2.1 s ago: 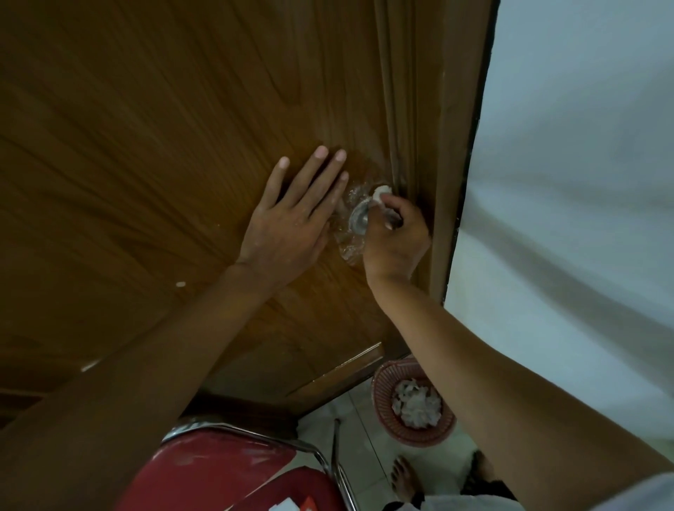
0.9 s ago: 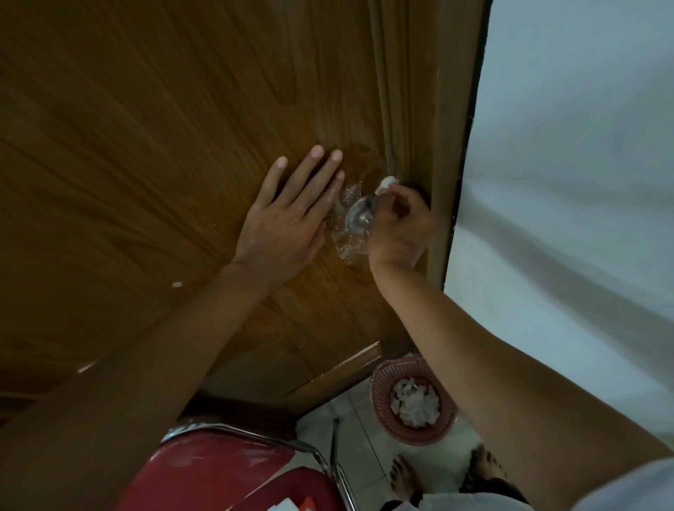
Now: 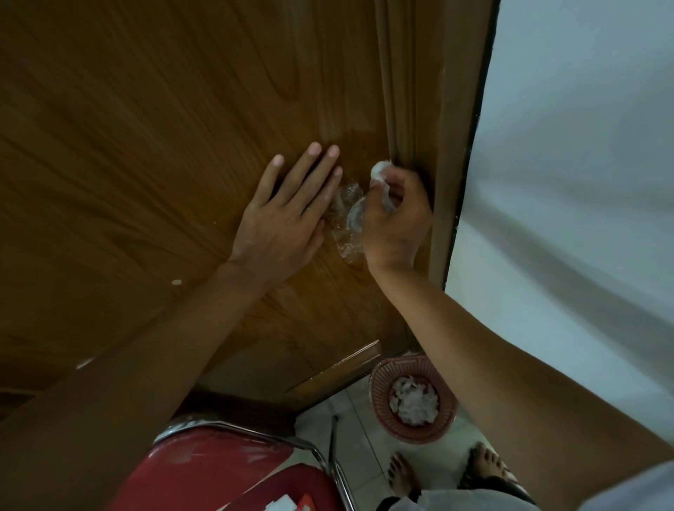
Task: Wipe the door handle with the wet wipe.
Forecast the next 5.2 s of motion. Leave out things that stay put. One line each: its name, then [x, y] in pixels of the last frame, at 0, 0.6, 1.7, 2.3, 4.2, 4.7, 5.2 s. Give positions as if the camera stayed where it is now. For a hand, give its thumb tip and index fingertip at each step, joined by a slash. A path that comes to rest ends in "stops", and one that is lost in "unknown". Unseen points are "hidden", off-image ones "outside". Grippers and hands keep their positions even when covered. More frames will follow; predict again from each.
white wet wipe: [380, 173] [345, 205] [361, 205] [353, 200] [375, 203] [394, 208] [388, 198]
left hand: [319, 209]/[333, 158] [322, 209]/[336, 159] [321, 209]/[334, 158] [319, 209]/[333, 158] [343, 199]/[355, 153] stops
right hand: [379, 181]/[381, 170] [352, 205]/[347, 195] [362, 211]/[363, 206] [357, 196]/[357, 192] [379, 204]/[383, 199] [374, 211]/[399, 204] [388, 197]/[388, 191]

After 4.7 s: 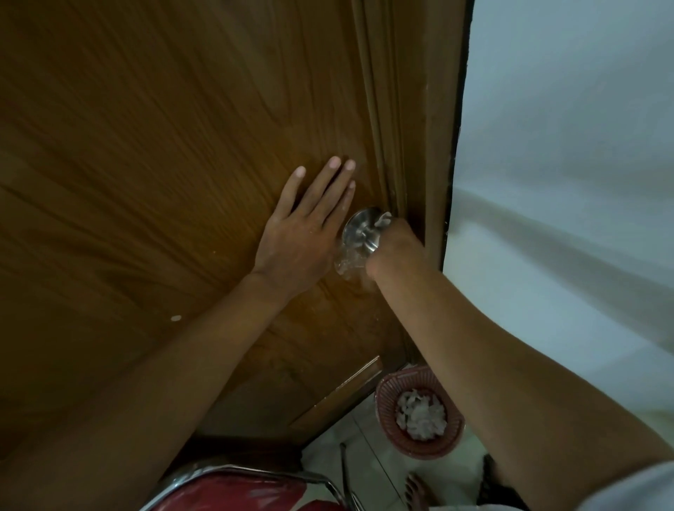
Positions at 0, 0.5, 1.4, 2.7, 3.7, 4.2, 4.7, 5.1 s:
white wet wipe: [384, 220] [380, 211] [335, 218] [333, 254] [340, 273] [349, 276] [365, 261] [374, 253]
left hand: [340, 214]/[346, 169] [341, 216]/[344, 171] [316, 240]/[322, 197] [317, 259]/[313, 231] [318, 270]/[309, 247] [318, 272]/[307, 250] [324, 280]/[312, 261] [326, 280]/[315, 260]
right hand: [367, 225]/[389, 217] [379, 210]/[379, 204] [339, 221]/[337, 218] [334, 258]/[336, 255] [349, 276]/[342, 270] [355, 278]/[350, 274] [367, 266]/[367, 259] [376, 257]/[376, 246]

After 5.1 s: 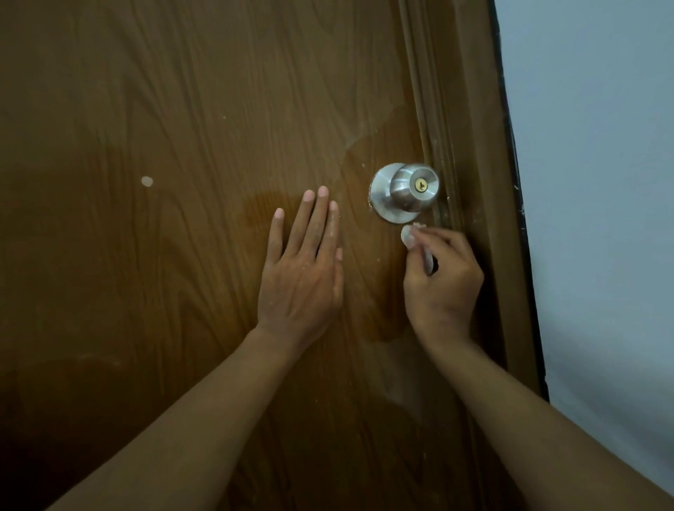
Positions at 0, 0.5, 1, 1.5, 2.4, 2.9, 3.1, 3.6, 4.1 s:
white wet wipe: [411, 236] [412, 226] [383, 250] [385, 222] [391, 233] [403, 229] [427, 231] [435, 216] hidden
left hand: [336, 248]/[326, 200] [359, 226]/[349, 177] [356, 226]/[347, 180] [348, 226]/[340, 181] [348, 229]/[338, 184] [352, 210]/[345, 165] [377, 198]/[362, 156] [371, 200]/[362, 159] [367, 202]/[360, 159]
right hand: [412, 241]/[413, 226] [418, 228]/[414, 222] [387, 263]/[381, 248] [390, 227]/[390, 213] [391, 212]/[396, 213] [413, 213]/[417, 207] [416, 214]/[414, 207] [431, 202]/[421, 201] [433, 199]/[436, 190]

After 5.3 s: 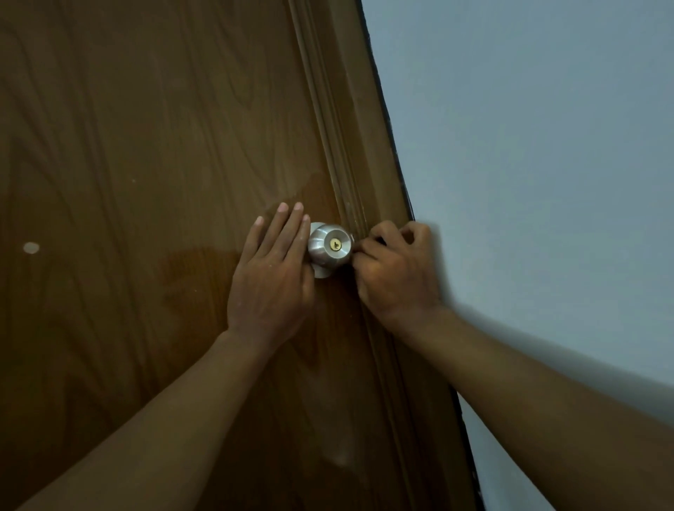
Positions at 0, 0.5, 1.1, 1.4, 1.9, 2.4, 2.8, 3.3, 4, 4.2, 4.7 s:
white wet wipe: [356, 245] [343, 218] [338, 202] [341, 213] [340, 211] [325, 277] [328, 287] [330, 281] [306, 280] [309, 278] [322, 279]
left hand: [305, 257]/[300, 215] [306, 255]/[300, 215] [305, 256]/[301, 216] [305, 256]/[301, 216] [306, 257]/[300, 215] [305, 257]/[300, 215] [304, 258]/[298, 217] [307, 259]/[299, 218] [280, 268]/[278, 227] stops
right hand: [357, 260]/[359, 258] [356, 230]/[356, 231] [344, 203]/[352, 201] [351, 218]/[358, 218] [348, 218]/[351, 215] [334, 291]/[335, 282] [340, 272]/[337, 258] [340, 264]/[342, 246] [307, 267]/[312, 270] [311, 260]/[321, 267] [326, 264]/[326, 260]

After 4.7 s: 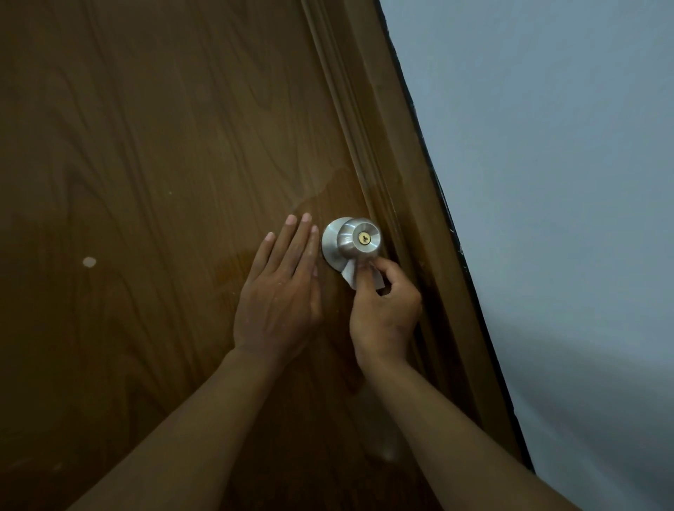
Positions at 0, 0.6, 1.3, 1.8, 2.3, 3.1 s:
white wet wipe: [354, 274] [356, 274] [357, 274] [341, 310] [346, 318] outside
left hand: [313, 266]/[308, 224] [312, 268]/[308, 226] [312, 267]/[308, 225] [319, 287]/[310, 245] [310, 326]/[316, 291] outside/[367, 476]
right hand: [356, 259]/[357, 255] [365, 259]/[363, 253] [364, 263]/[362, 260] [342, 306]/[345, 301] [347, 310]/[353, 304] [433, 500]/[428, 501]

